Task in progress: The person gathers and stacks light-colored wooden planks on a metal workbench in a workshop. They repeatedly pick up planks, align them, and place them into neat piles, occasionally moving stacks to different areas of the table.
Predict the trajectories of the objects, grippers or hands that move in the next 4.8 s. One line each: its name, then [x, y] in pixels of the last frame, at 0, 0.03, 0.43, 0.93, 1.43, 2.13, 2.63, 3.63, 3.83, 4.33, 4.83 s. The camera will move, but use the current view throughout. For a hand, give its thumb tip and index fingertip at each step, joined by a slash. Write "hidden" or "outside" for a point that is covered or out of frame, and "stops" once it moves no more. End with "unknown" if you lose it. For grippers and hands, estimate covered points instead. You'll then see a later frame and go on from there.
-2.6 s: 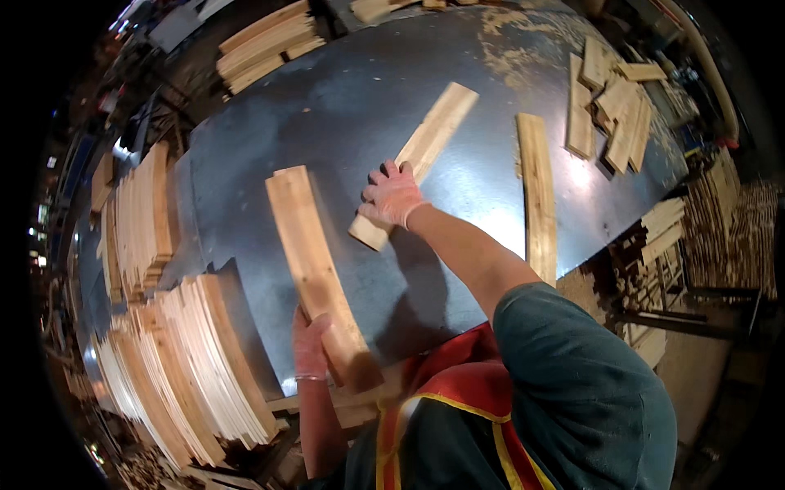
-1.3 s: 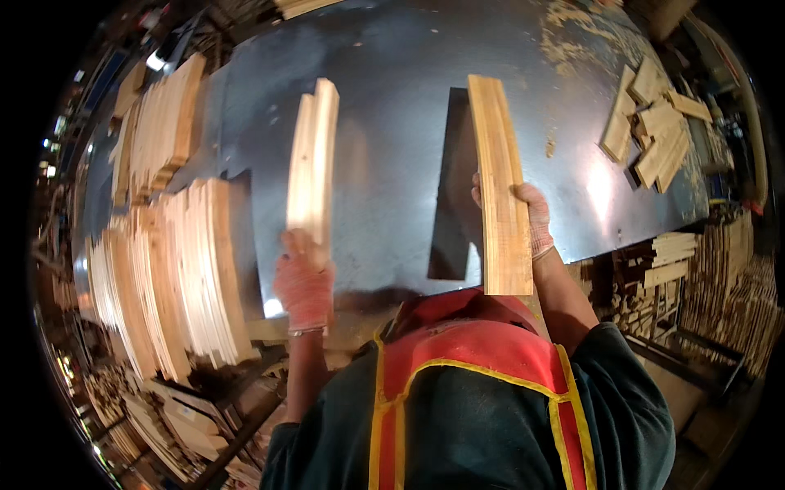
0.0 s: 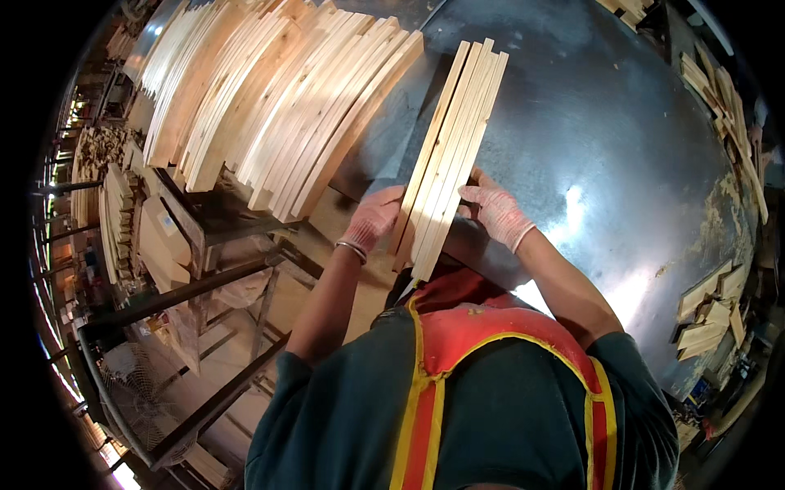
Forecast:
bundle of wooden planks: [449, 153] [449, 156] [445, 155] [420, 152] [389, 139] [360, 131] [358, 134] [441, 12] outside [369, 138] [337, 137]
left hand: [407, 204]/[411, 197] [405, 205]/[409, 197] [427, 247]/[408, 214] [407, 240]/[406, 200] [317, 241]/[339, 198] [228, 160]/[212, 140] [284, 197]/[301, 200] [420, 51]/outside [408, 33]/outside [322, 161]/[331, 146] [322, 234]/[338, 234]
right hand: [462, 189]/[455, 172] [462, 190]/[455, 173] [448, 174]/[466, 154] [427, 167]/[451, 146] [417, 168]/[440, 148] [357, 165]/[392, 133] [357, 158]/[392, 141] [438, 45]/[472, 26] [443, 34]/[485, 8] [421, 164]/[429, 141] [368, 151]/[383, 130]

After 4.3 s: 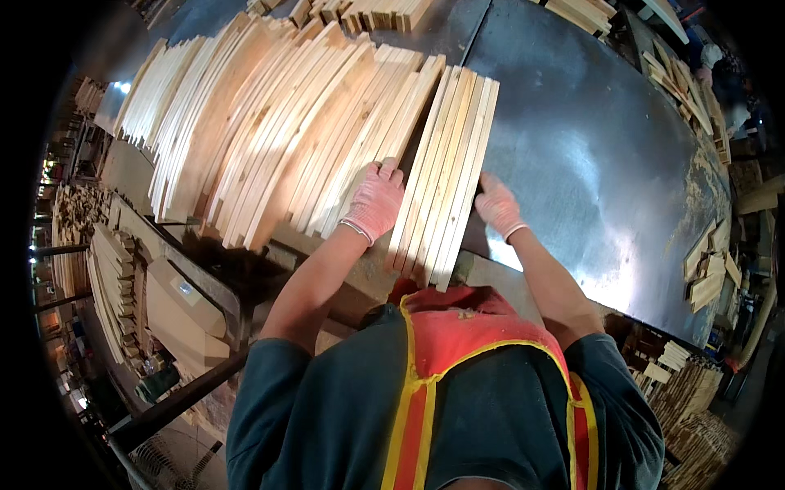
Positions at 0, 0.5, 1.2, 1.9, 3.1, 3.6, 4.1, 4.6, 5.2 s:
bundle of wooden planks: [445, 174] [421, 174] [435, 161] [419, 169] [442, 135] hidden hidden hidden hidden
left hand: [388, 201]/[392, 184] [392, 276]/[399, 274] [325, 192]/[384, 200] [283, 183]/[281, 152] [509, 269]/[515, 249] [553, 228]/[549, 214] [591, 278]/[590, 267] [645, 307]/[644, 298] [706, 246]/[709, 229]
right hand: [479, 195]/[478, 173] [449, 187]/[448, 165] [448, 195]/[445, 174] [435, 196]/[441, 170] [567, 298]/[562, 289] [551, 351]/[548, 348] [590, 360]/[586, 357] [665, 349]/[660, 347] [730, 284]/[725, 280]

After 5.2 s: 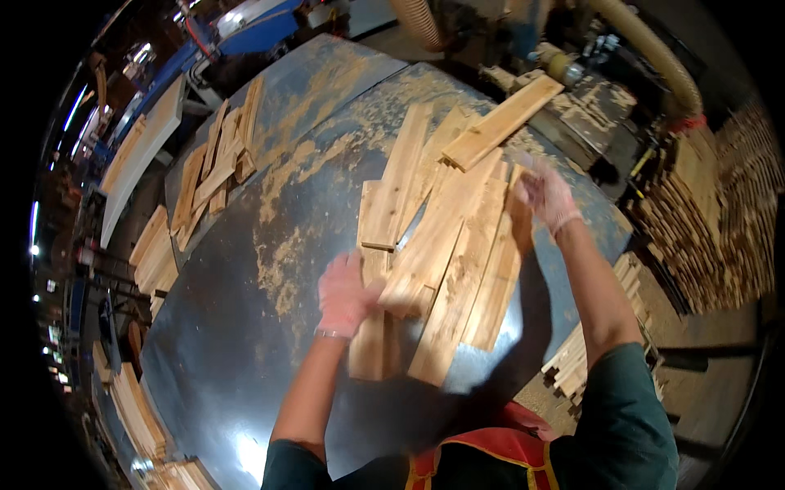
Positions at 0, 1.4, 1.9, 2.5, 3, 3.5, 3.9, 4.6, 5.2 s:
pile of loose wooden planks: [439, 239] [432, 259] [329, 374] [312, 396] [312, 402] [317, 405] [304, 423] [260, 444] [260, 444]
wide bundle of wooden planks: hidden hidden hidden [263, 439] [276, 452] [257, 460] [257, 473] [252, 460] [256, 466]
left hand: [378, 282]/[355, 254] [388, 290]/[368, 267] [342, 425]/[305, 420] [328, 469]/[300, 464] [324, 477]/[287, 474] [307, 486]/[280, 481] outside/[265, 487] outside/[270, 485] outside/[271, 486]
right hand: [534, 160]/[526, 164] [484, 244]/[493, 216] [348, 359]/[333, 316] [315, 464]/[297, 434] [320, 436]/[305, 399] outside/[295, 472] [346, 444]/[318, 413] [311, 420]/[299, 384] [317, 366]/[305, 333]

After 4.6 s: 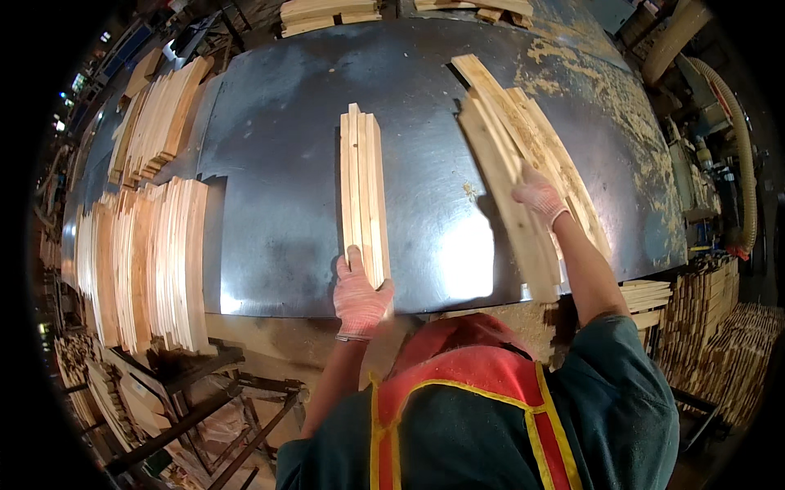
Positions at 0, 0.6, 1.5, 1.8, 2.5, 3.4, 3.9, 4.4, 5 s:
wide bundle of wooden planks: [363, 202] [366, 211] [369, 211] [368, 214] [373, 216] [388, 223] [385, 207] [350, 39] [341, 244]
left hand: [386, 282]/[349, 248] [403, 282]/[355, 250] [403, 274]/[358, 243] [403, 275]/[355, 247] [401, 275]/[356, 246] [354, 247]/[328, 239] [363, 203]/[356, 201] [315, 138]/[227, 83] [293, 281]/[296, 261]
right hand: [516, 192]/[522, 161] [525, 166]/[537, 138] [566, 185]/[574, 164] [508, 187]/[515, 177] [547, 176]/[559, 157] [417, 233]/[431, 242] [402, 206]/[398, 197] [419, 108]/[424, 65] [394, 256]/[388, 228]

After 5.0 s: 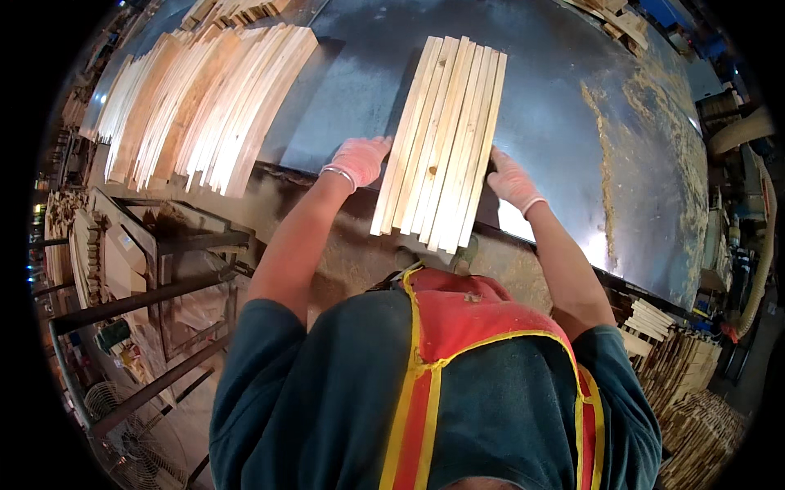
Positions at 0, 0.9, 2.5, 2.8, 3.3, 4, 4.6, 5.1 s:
wide bundle of wooden planks: [444, 141] [444, 144] [328, 124] stops
left hand: [380, 155]/[389, 139] [396, 200]/[382, 186] [227, 194]/[239, 194] [222, 193]/[233, 186] [227, 190]/[236, 192] [207, 134]/[225, 125] [177, 144]/[174, 125] [184, 158]/[175, 132]
right hand: [488, 173]/[489, 148] [461, 149]/[480, 142] [324, 127]/[346, 115] [327, 125]/[344, 121] [337, 124]/[351, 123] [336, 126]/[350, 125] [318, 130]/[340, 125] [321, 131]/[347, 123]

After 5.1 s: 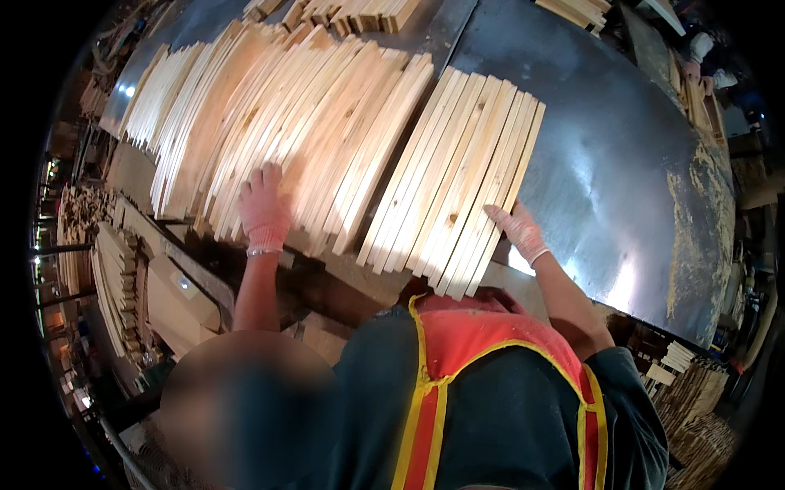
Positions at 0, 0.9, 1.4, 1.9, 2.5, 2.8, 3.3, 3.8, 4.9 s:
wide bundle of wooden planks: [456, 181] [455, 180] [450, 180] [455, 167] [452, 178] [451, 178] [469, 172] [452, 178] [482, 172]
left hand: [284, 200]/[271, 164] [361, 254]/[369, 265] [424, 265]/[434, 266] [461, 199]/[456, 191] [301, 186]/[298, 150] [290, 194]/[288, 158] [441, 243]/[414, 181] [300, 185]/[284, 149] [464, 246]/[449, 243]
right hand: [485, 208]/[495, 193] [481, 221]/[497, 202] [477, 225]/[495, 204] [477, 225]/[488, 192] [479, 222]/[498, 196] [482, 265]/[480, 244] [477, 272]/[489, 220] [501, 236]/[530, 207] [522, 221]/[530, 194]

